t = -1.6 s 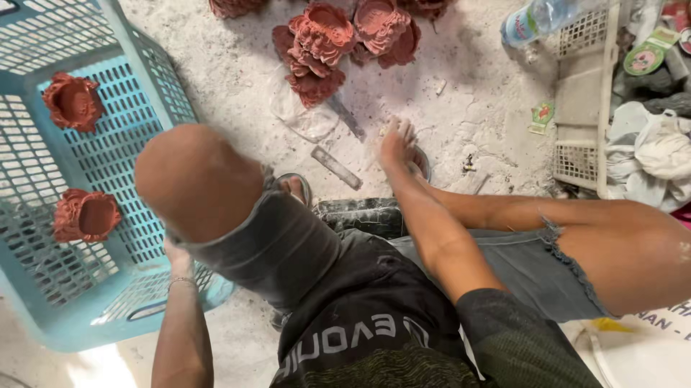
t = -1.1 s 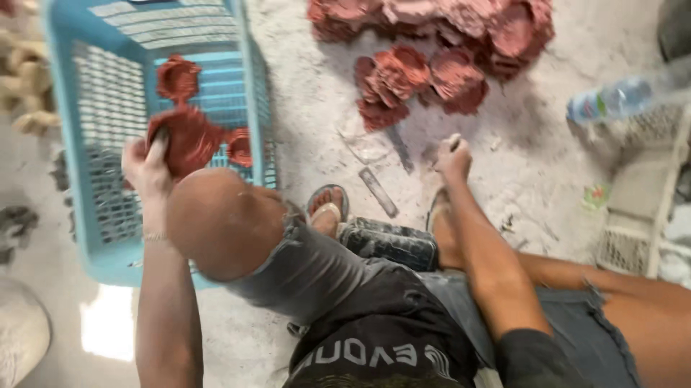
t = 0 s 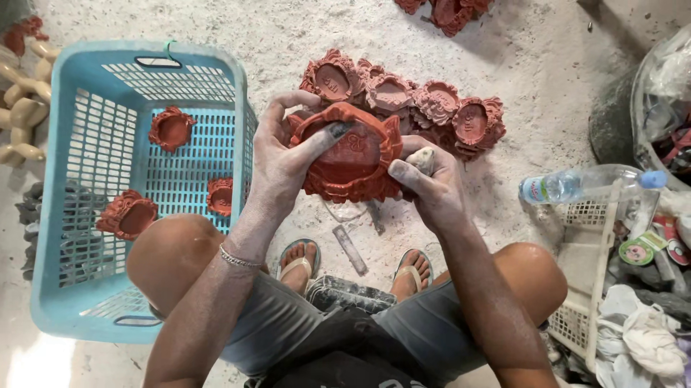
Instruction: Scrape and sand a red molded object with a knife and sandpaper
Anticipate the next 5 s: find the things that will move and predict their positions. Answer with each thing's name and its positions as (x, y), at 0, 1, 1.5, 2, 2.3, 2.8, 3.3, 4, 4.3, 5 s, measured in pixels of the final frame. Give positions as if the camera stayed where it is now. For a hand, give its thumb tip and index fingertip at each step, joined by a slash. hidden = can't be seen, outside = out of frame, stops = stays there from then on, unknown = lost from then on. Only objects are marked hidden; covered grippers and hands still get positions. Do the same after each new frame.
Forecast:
red ornate molded ashtray: (345, 153) (331, 164) (330, 164) stops
knife with a white wrapped handle: (418, 165) (453, 147) (435, 149) (417, 158) (425, 151) (431, 152) (419, 154) (414, 150) (412, 150) (431, 137)
left hand: (341, 132)/(316, 102) (332, 135)/(321, 126) (330, 135)/(319, 126) stops
right hand: (394, 165)/(387, 150) (471, 163)/(484, 131) (448, 168)/(463, 137) (426, 173)/(441, 143) (440, 165)/(450, 134) (445, 164)/(477, 166) (428, 165)/(461, 167) (424, 160)/(451, 164) (419, 162)/(448, 163) (447, 146)/(476, 152)

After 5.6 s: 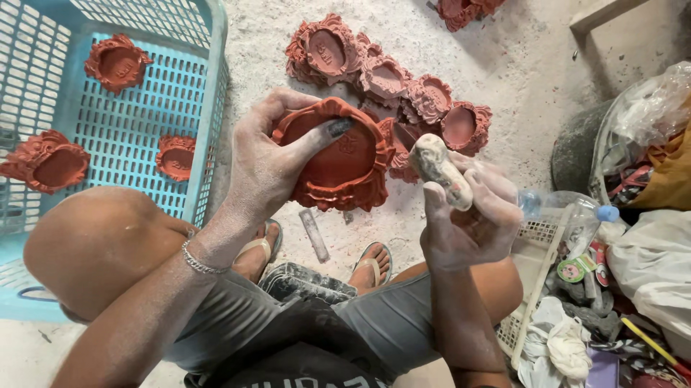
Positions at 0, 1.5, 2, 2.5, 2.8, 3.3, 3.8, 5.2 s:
red ornate molded ashtray: (336, 154) (331, 158) (326, 143) (323, 141) (321, 138) (322, 139) (318, 138) (328, 148)
knife with a white wrapped handle: (437, 168) (492, 127) (464, 199) (453, 209) (462, 206) (434, 191) (449, 192) (458, 174)
left hand: (341, 125)/(327, 110) (332, 128)/(323, 113) (323, 113)/(306, 100) (322, 110)/(303, 95) (318, 106)/(296, 94) (322, 107)/(301, 93) (316, 106)/(295, 92) (319, 115)/(307, 93)
right hand: (433, 191)/(471, 194) (517, 152)/(531, 160) (483, 227)/(518, 224) (466, 243)/(500, 236) (477, 240)/(511, 236) (437, 220)/(469, 212) (462, 225)/(495, 212) (488, 172)/(492, 144)

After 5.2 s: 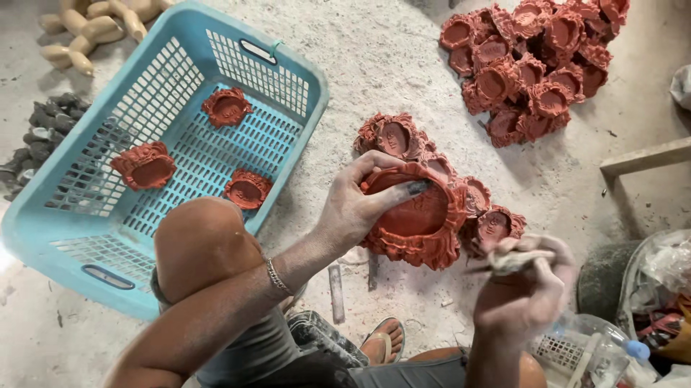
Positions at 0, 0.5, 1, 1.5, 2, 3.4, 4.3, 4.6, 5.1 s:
red ornate molded ashtray: (415, 213) (412, 243) (454, 196) (416, 173) (416, 181) (396, 158) (393, 143) (390, 143) (404, 150)
knife with a white wrapped handle: (510, 263) (447, 292) (461, 272) (465, 235) (441, 235) (461, 228) (503, 231) (487, 231) (501, 224)
left hand: (416, 188)/(408, 170) (431, 227)/(427, 185) (444, 187)/(447, 182) (397, 158)/(395, 160) (386, 154)/(408, 152) (376, 133)/(392, 134) (379, 140)/(382, 130) (377, 142)/(378, 136) (390, 150)/(393, 146)
right hand: (538, 267)/(544, 244) (452, 250)/(442, 265) (484, 224)/(477, 243) (475, 222)/(473, 191) (465, 211)/(457, 201) (466, 216)/(464, 193) (516, 236)/(530, 222) (485, 250)/(512, 233) (510, 237)/(530, 221)

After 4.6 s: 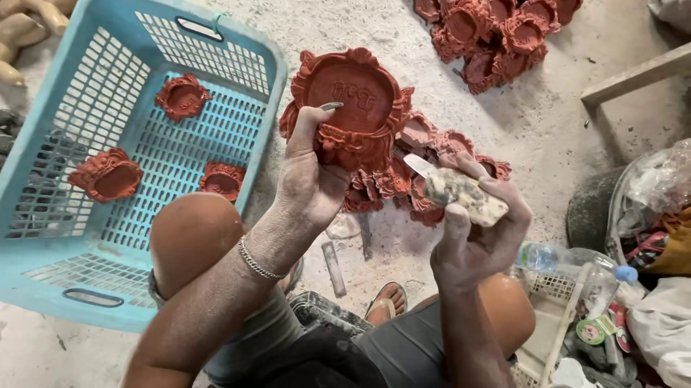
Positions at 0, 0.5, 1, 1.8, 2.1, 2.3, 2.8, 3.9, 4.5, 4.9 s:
red ornate molded ashtray: (348, 110) (364, 116) (364, 116) (350, 106) (347, 102) (343, 103) (345, 107) (412, 149) (385, 149) (357, 128)
knife with a white wrapped handle: (458, 191) (471, 180) (469, 172) (443, 170) (436, 164) (417, 166) (405, 170) (480, 175) (460, 179) (467, 173)
left hand: (332, 112)/(334, 104) (348, 118)/(351, 112) (348, 115)/(353, 110) (331, 109)/(339, 98) (334, 109)/(335, 100) (334, 109)/(337, 107) (338, 114)/(342, 110) (402, 156)/(399, 146) (362, 122)/(355, 122) (338, 102)/(328, 108)
right hand: (457, 212)/(484, 189) (481, 193)/(501, 172) (492, 184)/(497, 167) (455, 184)/(467, 172) (445, 177)/(454, 163) (418, 172)/(416, 151) (424, 177)/(402, 162) (478, 156)/(478, 164) (442, 168)/(442, 161) (448, 174)/(460, 154)

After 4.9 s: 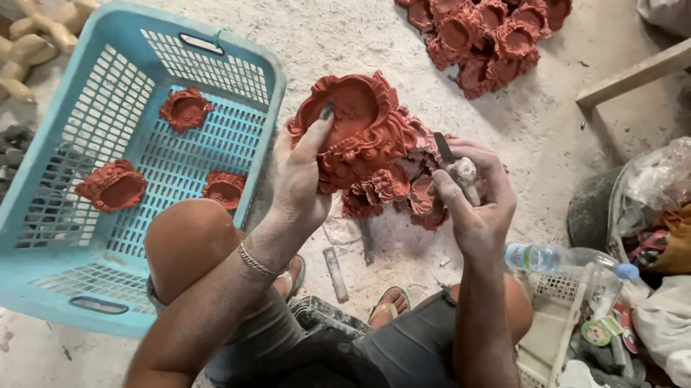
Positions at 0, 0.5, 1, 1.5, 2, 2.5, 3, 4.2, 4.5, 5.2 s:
red ornate molded ashtray: (351, 129) (360, 136) (365, 137) (362, 135) (368, 140) (352, 131) (363, 129) (399, 188) (390, 201) (393, 200)
knife with a white wrapped handle: (459, 170) (487, 188) (469, 196) (460, 211) (458, 202) (454, 177) (430, 190) (436, 210) (426, 216) (472, 181)
left hand: (332, 105)/(323, 112) (345, 105)/(341, 109) (345, 116)/(352, 106) (347, 111)/(346, 112) (351, 114)/(350, 120) (333, 108)/(325, 121) (333, 111)/(336, 117) (368, 227)/(417, 153) (357, 233)/(408, 154) (399, 263)/(402, 147)
right hand: (440, 172)/(452, 152) (471, 191)/(518, 180) (446, 202)/(492, 196) (426, 208)/(478, 205) (428, 200)/(475, 198) (442, 177)/(485, 166) (432, 170)/(434, 157) (430, 169)/(439, 188) (414, 182)/(428, 197) (489, 185)/(497, 160)

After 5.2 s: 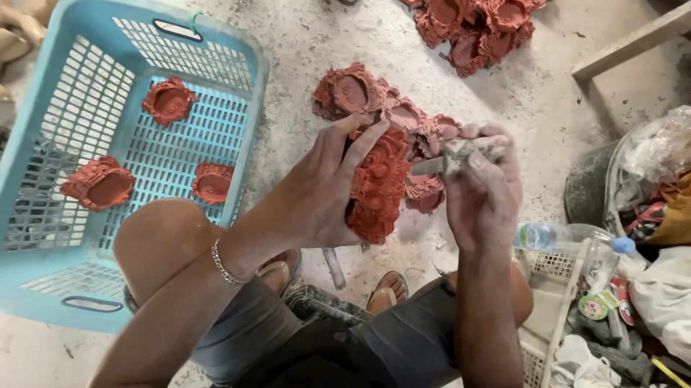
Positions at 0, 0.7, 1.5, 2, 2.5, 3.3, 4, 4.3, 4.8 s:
red ornate molded ashtray: (378, 181) (388, 204) (367, 177) (370, 174) (360, 172) (352, 144) (349, 146) (353, 148) (346, 143)
knife with a white wrapped handle: (459, 157) (490, 176) (448, 155) (418, 181) (387, 196) (400, 189) (460, 160) (465, 170) (461, 171)
left hand: (388, 246)/(383, 125) (395, 257)/(405, 153) (380, 243)/(372, 121) (371, 232)/(369, 117) (345, 223)/(355, 115) (318, 109)/(327, 123) (303, 110)/(317, 129) (310, 111)/(324, 131) (306, 99)/(324, 116)
right hand: (476, 161)/(483, 134) (516, 180)/(530, 148) (456, 168)/(464, 144) (425, 180)/(422, 162) (354, 192)/(360, 188) (405, 177)/(388, 161) (473, 169)/(485, 143) (468, 187)/(495, 166) (470, 188)/(494, 168)

